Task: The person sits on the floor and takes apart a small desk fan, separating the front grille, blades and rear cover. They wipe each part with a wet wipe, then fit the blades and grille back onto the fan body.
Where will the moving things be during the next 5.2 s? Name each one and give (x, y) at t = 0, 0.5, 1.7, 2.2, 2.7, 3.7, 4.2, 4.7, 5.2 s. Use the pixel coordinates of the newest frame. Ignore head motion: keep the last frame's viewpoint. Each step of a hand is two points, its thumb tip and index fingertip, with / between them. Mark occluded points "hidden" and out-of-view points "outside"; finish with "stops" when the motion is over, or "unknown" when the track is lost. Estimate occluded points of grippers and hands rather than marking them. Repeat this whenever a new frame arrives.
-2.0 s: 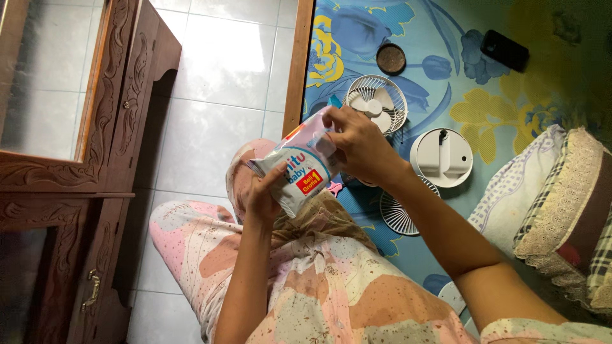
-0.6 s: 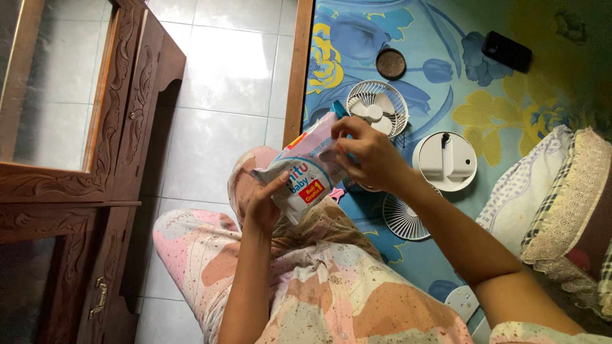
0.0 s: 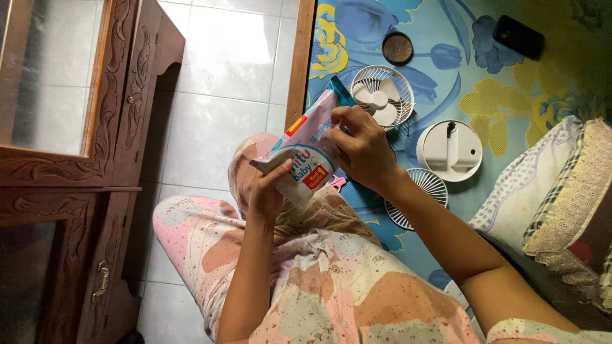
pack of baby wipes: (304, 155) (310, 151) (317, 96) (323, 88) stops
white wet wipe: hidden (360, 94) (441, 176) (458, 183) (394, 174) (340, 145) (280, 171) (298, 191) (294, 192)
round white fan base: (450, 151) (450, 151) (450, 151) (461, 136) (336, 153) (318, 173) (314, 160) stops
left hand: (288, 163)/(293, 151) (296, 164)/(298, 150) (300, 100)/(307, 95) (287, 112)/(272, 105) (302, 165)/(310, 151) (292, 173)/(307, 155) (264, 153)/(300, 151) (271, 152)/(299, 149) (281, 154)/(302, 148)
right hand: (328, 146)/(329, 137) (357, 127)/(354, 118) (434, 153)/(451, 149) (468, 161)/(471, 171) (379, 155)/(384, 140) (348, 153)/(341, 146) (292, 190)/(287, 182) (301, 197)/(293, 180) (298, 190)/(297, 188)

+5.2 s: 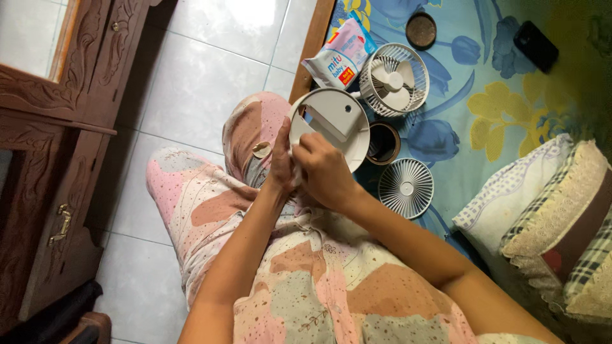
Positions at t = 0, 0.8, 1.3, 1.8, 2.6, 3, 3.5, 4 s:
white wet wipe: (296, 162) (319, 142) (342, 162) (322, 134) (301, 171) (291, 159) (302, 188) (302, 185)
left hand: (285, 120)/(309, 119) (276, 120)/(303, 114) (266, 121)/(295, 110) (266, 124)/(294, 112) (271, 124)/(296, 121) (286, 118)/(303, 123) (289, 122)/(311, 127) (288, 123)/(308, 125)
right hand: (301, 162)/(300, 158) (330, 146)/(318, 129) (347, 161)/(342, 153) (322, 140)/(318, 132) (310, 179)/(299, 169) (294, 162)/(295, 157) (295, 158)/(299, 155) (298, 159)/(303, 155)

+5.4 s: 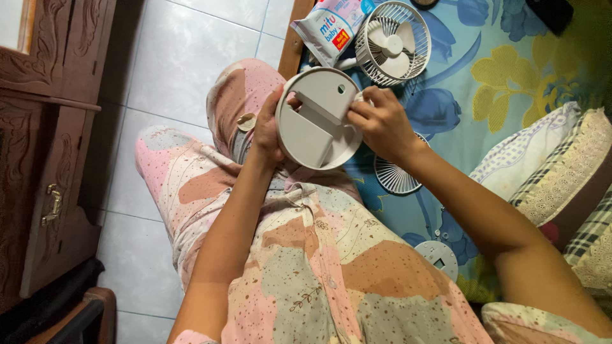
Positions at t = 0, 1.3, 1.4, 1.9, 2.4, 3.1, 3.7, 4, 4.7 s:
white wet wipe: (357, 101) (351, 101) (349, 112) (331, 155) (346, 122) (337, 144) (398, 82) (399, 90) (294, 160)
round white fan base: (320, 118) (315, 119) (316, 121) (318, 117) (316, 116) (320, 116) (316, 90) (328, 96) (300, 81)
left hand: (278, 89)/(299, 100) (265, 91)/(297, 93) (265, 91)/(297, 91) (264, 91)/(289, 93) (265, 90)/(302, 88) (269, 93)/(295, 89) (260, 80)/(250, 63) (273, 87)/(293, 84) (242, 89)/(267, 76)
right hand: (356, 124)/(353, 117) (349, 117)/(349, 109) (345, 123)/(345, 118) (333, 156)/(340, 158) (346, 112)/(352, 100) (344, 150)/(333, 140) (389, 86)/(383, 70) (393, 84)/(384, 78) (312, 171)/(298, 153)

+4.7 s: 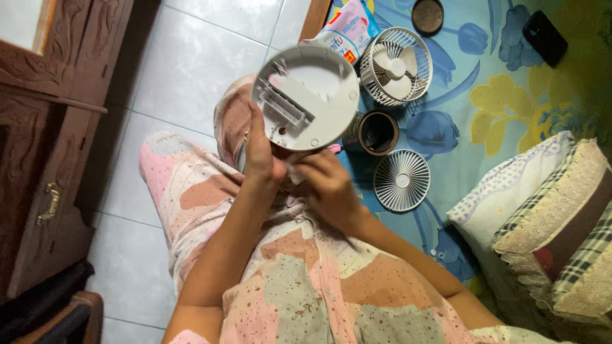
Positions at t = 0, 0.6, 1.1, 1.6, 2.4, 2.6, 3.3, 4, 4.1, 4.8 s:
white wet wipe: (295, 173) (329, 122) (319, 103) (356, 94) (391, 212) (390, 194) (367, 129) (320, 218) (289, 253) outside
round white fan base: (306, 98) (299, 98) (318, 114) (308, 105) (424, 150) (426, 153) (442, 155) stops
left hand: (249, 102)/(274, 90) (245, 99)/(259, 89) (266, 107)/(281, 101) (252, 99)/(267, 86) (390, 129)/(388, 128) (378, 145)/(373, 138) (335, 61)/(348, 71) (230, 105)/(254, 121) (216, 114)/(242, 129) (320, 313)/(319, 311)
right hand: (313, 185)/(299, 167) (331, 144)/(328, 131) (322, 131)/(321, 122) (356, 114)/(359, 113) (418, 177)/(406, 184) (419, 171)/(408, 175) (400, 96)/(392, 103) (367, 197)/(358, 201) (343, 234)/(335, 228) outside

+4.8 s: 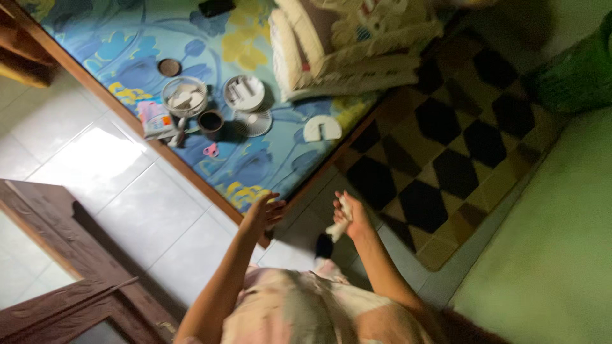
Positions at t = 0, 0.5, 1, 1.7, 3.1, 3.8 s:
white wet wipe: (340, 222) (368, 182) (352, 155) (342, 136) (251, 82) (240, 96)
flat notched cover plate: (322, 128) (322, 128) (322, 128) (320, 124) (260, 82) (272, 74)
left hand: (270, 190)/(280, 193) (317, 158)/(326, 168) (299, 138)/(303, 141) (277, 163)/(279, 166) (255, 102)/(262, 99) (265, 101)/(263, 93)
right hand: (345, 187)/(338, 191) (357, 151)/(356, 153) (330, 136)/(329, 135) (324, 123)/(324, 125) (258, 76)/(242, 70) (256, 96)/(246, 93)

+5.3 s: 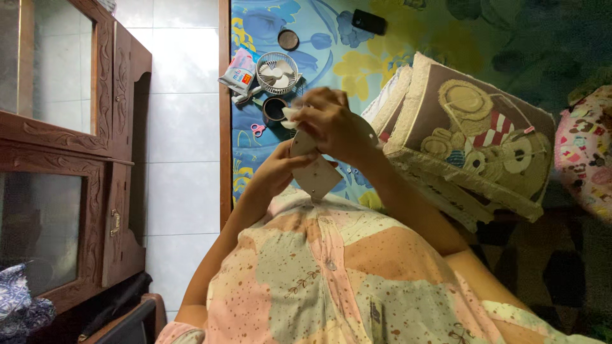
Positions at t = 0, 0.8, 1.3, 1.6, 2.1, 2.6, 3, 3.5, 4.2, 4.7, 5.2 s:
white wet wipe: (290, 117) (297, 133) (376, 98) (322, 126) (316, 120) (373, 128) (328, 131) (332, 138) (378, 137) (361, 122) (286, 124)
flat notched cover plate: (327, 156) (322, 149) (296, 127) (297, 115) (296, 114) (282, 109) (300, 118) (307, 126) (303, 125) (313, 128) (329, 128)
left hand: (313, 157)/(323, 141) (307, 159)/(310, 142) (278, 139)/(288, 121) (279, 132)/(293, 119) (280, 139)/(295, 128) (263, 131)/(282, 120) (291, 141)/(295, 133) (298, 146)/(305, 140) (291, 143)/(300, 134) (299, 141)/(314, 132) (310, 168)/(305, 136)
right hand: (301, 128)/(299, 119) (305, 139)/(300, 129) (370, 94)/(369, 87) (325, 133)/(325, 123) (319, 134)/(314, 124) (373, 110)/(372, 106) (330, 130)/(331, 126) (332, 140)/(333, 137) (376, 119)/(375, 120) (369, 131)/(374, 109) (295, 143)/(287, 131)

